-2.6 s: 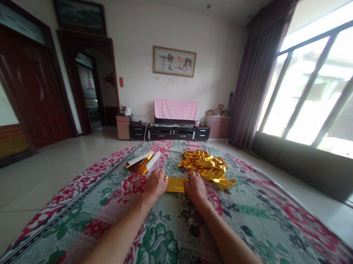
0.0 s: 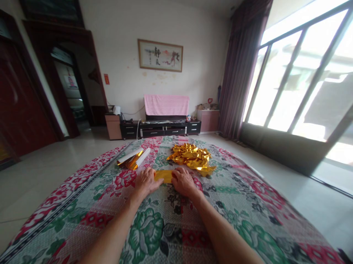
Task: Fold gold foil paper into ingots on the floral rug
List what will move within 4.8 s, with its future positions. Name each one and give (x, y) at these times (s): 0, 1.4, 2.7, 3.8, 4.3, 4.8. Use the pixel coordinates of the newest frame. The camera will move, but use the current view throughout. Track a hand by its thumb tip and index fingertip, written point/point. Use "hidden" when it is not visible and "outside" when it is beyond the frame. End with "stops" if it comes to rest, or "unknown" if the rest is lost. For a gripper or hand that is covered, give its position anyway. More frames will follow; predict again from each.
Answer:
left hand: (161, 179)/(156, 175) (160, 182)/(162, 181) (159, 173)/(160, 173) (156, 174)/(159, 176) stops
right hand: (174, 178)/(172, 175) (172, 184)/(169, 182) (172, 172)/(171, 175) stops

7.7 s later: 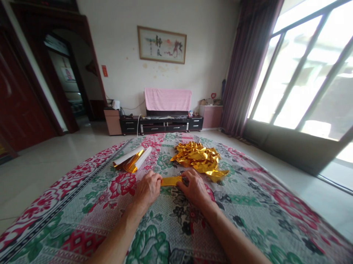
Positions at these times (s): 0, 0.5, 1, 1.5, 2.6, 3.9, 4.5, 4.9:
left hand: (159, 179)/(161, 181) (159, 179)/(161, 181) (159, 179)/(161, 181) (159, 179)/(161, 181) (157, 180)/(160, 171) (157, 180)/(157, 171) (156, 180)/(157, 182) (162, 179)/(157, 182)
right hand: (181, 182)/(181, 179) (180, 181)/(180, 177) (183, 180)/(180, 181) (185, 176)/(182, 180) (181, 177)/(179, 180) (174, 179)/(179, 179) (176, 179)/(179, 180) (178, 179)/(179, 180)

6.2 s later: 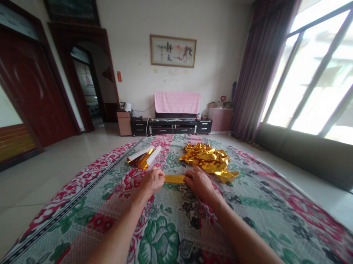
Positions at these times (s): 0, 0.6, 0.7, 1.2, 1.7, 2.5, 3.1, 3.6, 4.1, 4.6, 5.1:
gold foil paper sheet: (175, 179) (176, 172) (175, 169) (171, 170) (175, 179) (177, 171) (177, 170) (175, 170) (171, 178) (173, 177) (176, 175)
left hand: (160, 177)/(163, 178) (165, 172)/(162, 162) (168, 171)/(163, 161) (169, 167)/(169, 166) (170, 165)/(169, 169) (168, 168)/(166, 167) (169, 168)/(168, 164) (165, 168)/(165, 163) (166, 173)/(168, 165) (168, 183)/(170, 183) (168, 180)/(168, 184)
right hand: (187, 177)/(187, 180) (187, 173)/(186, 174) (185, 172)/(185, 174) (176, 175)/(176, 173) (174, 176)/(177, 181) (188, 165)/(184, 167) (185, 175)/(183, 166) (184, 175)/(182, 164) (178, 185)/(175, 187) (179, 184)/(175, 185) (185, 179)/(184, 185)

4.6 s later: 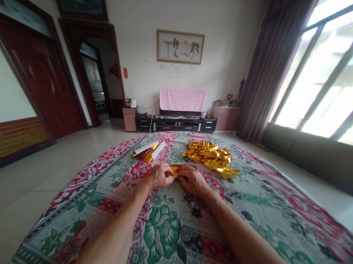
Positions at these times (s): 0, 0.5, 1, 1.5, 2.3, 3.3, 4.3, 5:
left hand: (171, 176)/(173, 176) (172, 174)/(172, 177) (172, 172)/(171, 175) (172, 172)/(171, 174) (170, 178)/(170, 182) (171, 176)/(167, 179) (167, 177)/(162, 181) (167, 178)/(162, 182)
right hand: (182, 177)/(178, 178) (187, 174)/(187, 179) (188, 172)/(189, 176) (188, 172)/(189, 175) (190, 178)/(189, 183) (190, 177)/(192, 182) stops

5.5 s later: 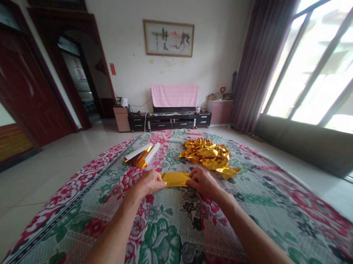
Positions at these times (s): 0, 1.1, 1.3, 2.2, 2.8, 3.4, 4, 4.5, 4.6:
left hand: (163, 185)/(158, 189) (164, 185)/(159, 186) (163, 185)/(160, 186) (162, 187)/(163, 187) (162, 186)/(167, 186) (177, 183)/(167, 184) (168, 185)/(164, 185) (160, 186)/(162, 180) (162, 181)/(161, 176)
right hand: (188, 181)/(192, 186) (192, 182)/(197, 183) (192, 181)/(195, 182) (194, 182)/(189, 187) (193, 183)/(187, 185) (181, 183)/(187, 184) (187, 183)/(190, 184) (193, 182)/(191, 180) (194, 181)/(193, 179)

